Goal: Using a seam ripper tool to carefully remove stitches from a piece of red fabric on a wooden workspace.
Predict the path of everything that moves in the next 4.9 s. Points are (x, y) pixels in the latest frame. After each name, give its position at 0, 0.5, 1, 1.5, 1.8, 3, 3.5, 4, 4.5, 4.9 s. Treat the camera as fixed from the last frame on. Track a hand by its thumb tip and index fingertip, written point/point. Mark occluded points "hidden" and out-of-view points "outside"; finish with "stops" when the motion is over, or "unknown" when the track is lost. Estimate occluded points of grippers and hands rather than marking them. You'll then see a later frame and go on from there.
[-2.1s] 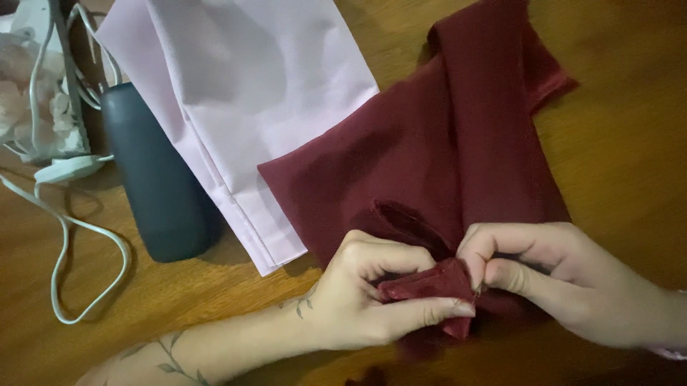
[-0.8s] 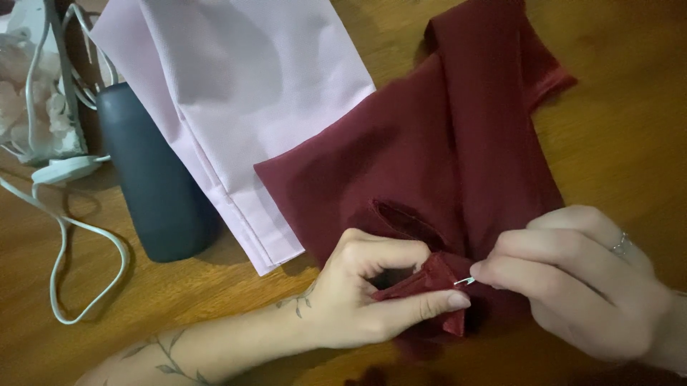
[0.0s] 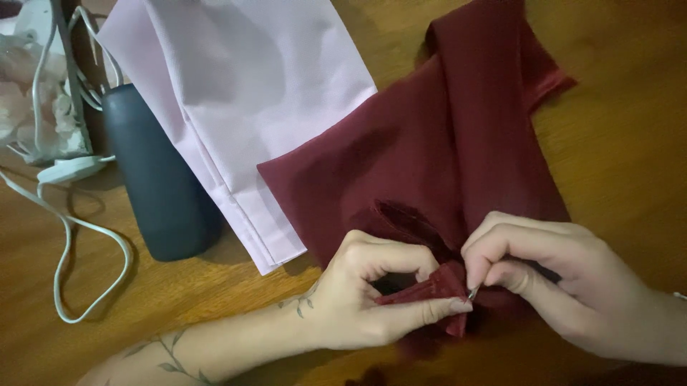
dark red fabric: (440, 182) (440, 181) (443, 182) (441, 183) (440, 183) (449, 187) (449, 185) (452, 188) (477, 212) (475, 287)
seam ripper: (476, 289) (523, 289) (475, 278) (472, 280) (471, 284) (553, 268) (509, 328) (554, 313) outside outside
left hand: (470, 310)/(448, 317) (463, 296)/(441, 303) (468, 303)/(450, 316) (469, 304)/(452, 318) (470, 306)/(451, 317) (476, 313)/(449, 314) (474, 318)/(450, 307) (476, 315)/(458, 304) (482, 304)/(464, 325) (495, 360)/(487, 359)
right hand: (487, 272)/(473, 292) (540, 263)/(530, 281) (522, 262)/(483, 260) (516, 262)/(480, 262) (506, 264)/(478, 268) (506, 302)/(484, 261) (477, 272)/(484, 266) (512, 264)/(501, 258) outside outside

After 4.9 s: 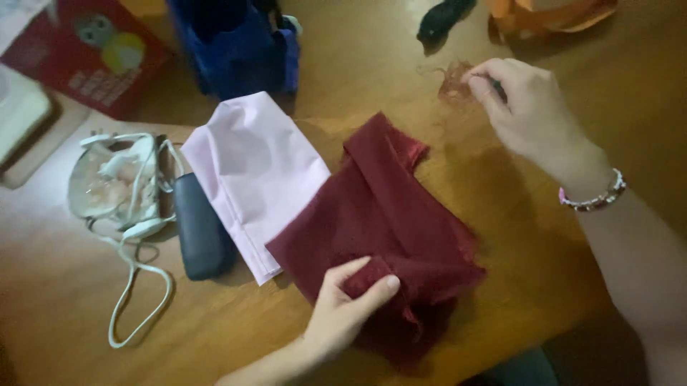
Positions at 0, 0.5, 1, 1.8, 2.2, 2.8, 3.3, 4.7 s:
dark red fabric: (381, 236) (374, 263) (361, 250) (362, 245) (361, 246) (351, 247) (353, 246) (358, 251)
seam ripper: (496, 85) (454, 186) (406, 300) (425, 305) (421, 308) hidden hidden hidden
left hand: (397, 280)/(396, 286) (385, 283)/(384, 281) (382, 306)/(380, 284) (383, 310)/(380, 280) (382, 310)/(379, 279) (367, 329)/(329, 282) (372, 308)/(358, 295) (366, 305)/(366, 285)
right hand: (471, 84)/(465, 85) (387, 235)/(379, 242) (382, 285)/(391, 285) (388, 290)/(392, 289) (388, 284)/(389, 275) (389, 299)/(402, 301) (388, 305)/(405, 307) (395, 294)/(426, 304)

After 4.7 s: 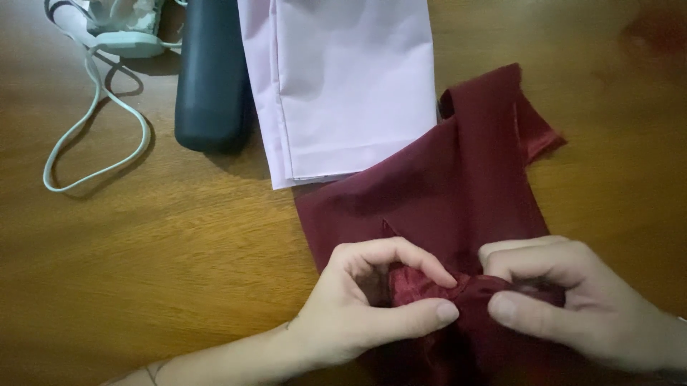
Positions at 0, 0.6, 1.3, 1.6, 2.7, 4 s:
seam ripper: hidden hidden hidden (499, 341) (474, 320) (476, 302)
left hand: (451, 313)/(450, 280) (454, 343)/(462, 321) (453, 330)/(458, 327) (456, 335)/(458, 325) (457, 346)/(459, 335) (453, 314)/(456, 316)
right hand: (488, 304)/(517, 326) (486, 286)/(486, 277) (573, 275)/(545, 308) (518, 316)/(489, 291) (507, 325)/(468, 302) (517, 319)/(473, 282)

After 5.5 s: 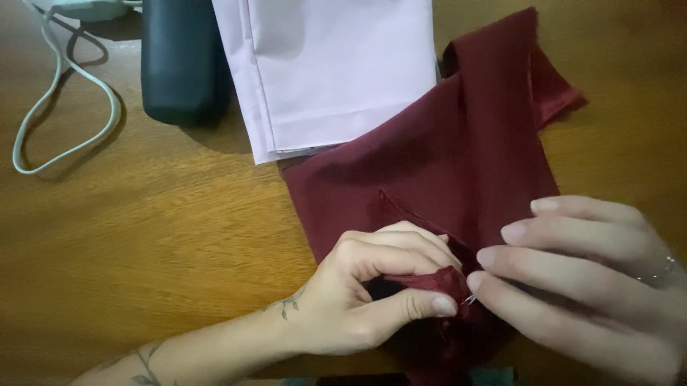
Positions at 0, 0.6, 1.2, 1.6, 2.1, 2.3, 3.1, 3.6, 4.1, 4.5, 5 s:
dark red fabric: (442, 193) (442, 193) (441, 190) (444, 192) (447, 197) (449, 199) (452, 199) (451, 199) (449, 199) (452, 200) (456, 196)
seam ripper: (472, 298) (508, 297) (511, 292) (508, 290) (505, 286) (503, 285) (479, 315) (477, 316) (474, 296) (481, 294) (512, 297)
left hand: (452, 309)/(455, 300) (448, 289)/(439, 267) (442, 276)/(443, 264) (448, 295)/(446, 287) (437, 290)/(437, 282) (445, 314)/(445, 296) (453, 335)/(455, 315) (453, 328)/(453, 311) (451, 307)/(447, 295) (442, 298)/(437, 287) (448, 291)/(440, 279)
right hand: (501, 300)/(466, 280) (463, 295)/(472, 277) (465, 290)/(471, 275) (488, 283)/(486, 275) (533, 261)/(492, 253) (492, 262)/(501, 270) (511, 313)/(477, 308) (497, 311)/(470, 299) (471, 264)/(472, 289) (477, 261)/(492, 293) (516, 263)/(506, 260)

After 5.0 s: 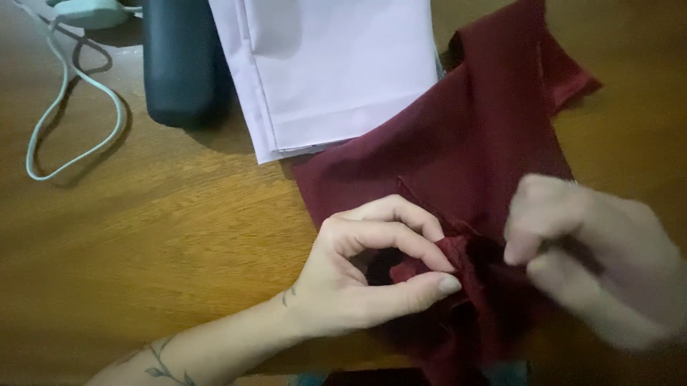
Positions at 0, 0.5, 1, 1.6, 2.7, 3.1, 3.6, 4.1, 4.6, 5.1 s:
dark red fabric: (458, 188) (459, 188) (459, 189) (458, 189) (459, 198) (458, 198) (511, 218) (507, 220) (462, 191) (455, 183)
seam ripper: (519, 289) (555, 291) (590, 331) (563, 337) (551, 362) (572, 332) outside outside (550, 343) (558, 338)
left hand: (452, 284)/(444, 273) (451, 288)/(428, 258) (445, 285)/(436, 224) (450, 291)/(441, 240) (457, 311)/(466, 263) (459, 321)/(468, 264) (474, 317)/(479, 237) (476, 300)/(452, 260) (457, 290)/(468, 223) (455, 288)/(465, 225)
right hand: (523, 254)/(513, 252) (465, 284)/(469, 271) (507, 283)/(474, 250) (491, 282)/(478, 268) (491, 308)/(458, 280) (502, 286)/(485, 263) outside outside (458, 304)/(478, 286) (485, 275)/(471, 249)

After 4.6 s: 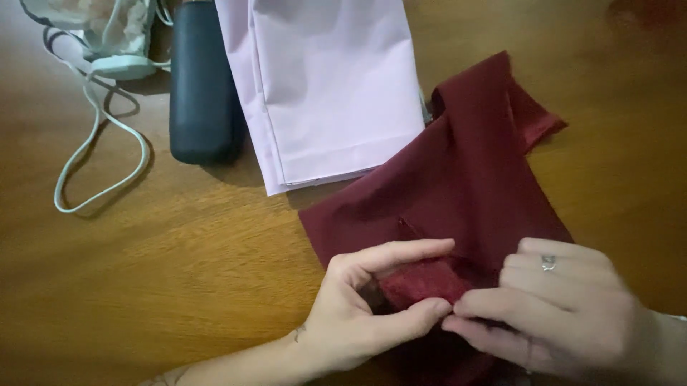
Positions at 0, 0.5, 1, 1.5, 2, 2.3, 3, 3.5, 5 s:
seam ripper: (529, 354) (535, 349) (516, 337) (528, 305) hidden hidden hidden (517, 361) (537, 348)
left hand: (446, 307)/(454, 248) (446, 306)/(452, 250) (445, 307)/(451, 254) (440, 301)/(447, 263) (435, 301)/(448, 268) (434, 304)/(448, 272) (440, 300)/(442, 264) (441, 299)/(441, 269) (442, 297)/(442, 262)
right hand: (449, 321)/(466, 304) (472, 295)/(459, 271) (471, 287)/(472, 269) (455, 295)/(461, 276) (459, 287)/(456, 279) (458, 286)/(457, 283) (474, 275)/(457, 265) (468, 304)/(449, 272) (475, 305)/(459, 275)

